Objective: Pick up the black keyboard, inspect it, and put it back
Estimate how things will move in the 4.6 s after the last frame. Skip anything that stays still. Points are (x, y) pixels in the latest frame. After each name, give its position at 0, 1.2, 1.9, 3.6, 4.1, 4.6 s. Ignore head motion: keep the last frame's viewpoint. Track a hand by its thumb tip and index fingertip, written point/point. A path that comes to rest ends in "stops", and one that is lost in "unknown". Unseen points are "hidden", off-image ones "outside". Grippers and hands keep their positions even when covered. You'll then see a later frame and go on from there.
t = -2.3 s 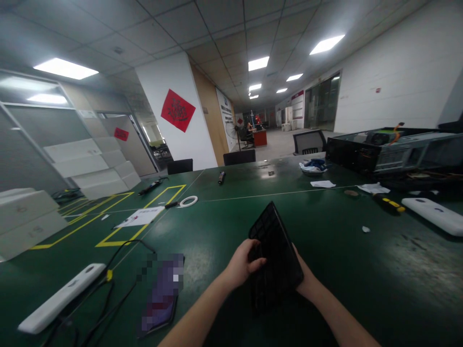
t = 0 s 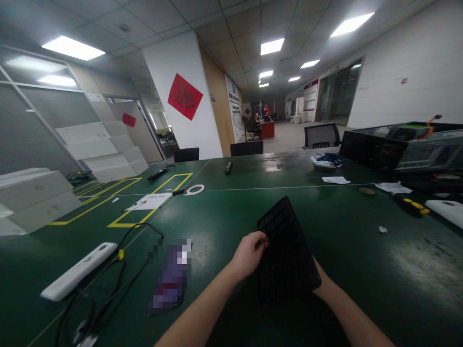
black keyboard: (287, 253) (285, 252) (185, 209) (180, 211) (185, 209) hidden
small black mouse-like device: hidden hidden (276, 249) hidden (304, 238) (298, 239)
left hand: (264, 245)/(270, 247) (268, 252)/(267, 238) (190, 207)/(184, 212) (201, 227)/(207, 222) (170, 207)/(170, 208) unknown

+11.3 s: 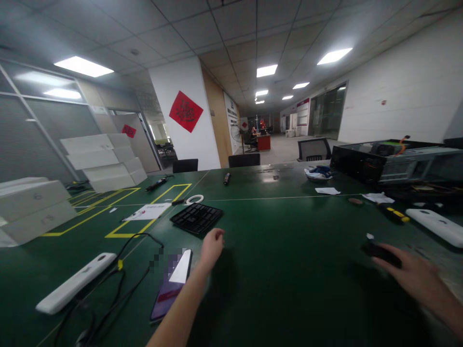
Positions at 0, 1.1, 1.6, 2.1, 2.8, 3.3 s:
black keyboard: (197, 218) (202, 217) (276, 245) (284, 258) stops
small black mouse-like device: (381, 254) (275, 253) hidden hidden hidden hidden
left hand: (219, 237)/(223, 235) (204, 217)/(201, 220) (267, 249)/(265, 239) (259, 253)/(258, 240) (262, 245)/(260, 249) (266, 247)/(262, 252)
right hand: (376, 257)/(377, 249) (277, 261)/(273, 243) (281, 257)/(276, 244) (288, 244)/(279, 251) (282, 249)/(274, 252) (281, 249)/(276, 251)

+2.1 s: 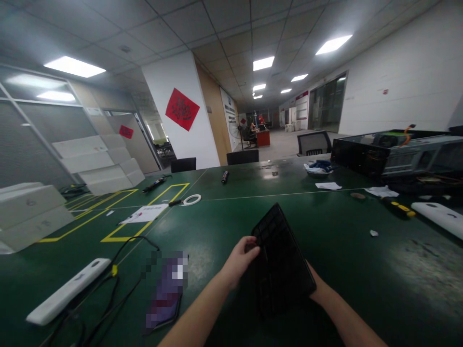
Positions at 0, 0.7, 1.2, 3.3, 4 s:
black keyboard: (282, 260) (282, 259) (283, 259) (265, 243) (178, 220)
left hand: (256, 254)/(256, 241) (259, 247)/(258, 251) (263, 249)/(260, 253) (251, 246)/(247, 236) (179, 218)/(172, 223)
right hand: (286, 245)/(277, 252) (280, 250)/(273, 253) (280, 250)/(274, 253) (276, 262)/(272, 249) (275, 266)/(269, 247)

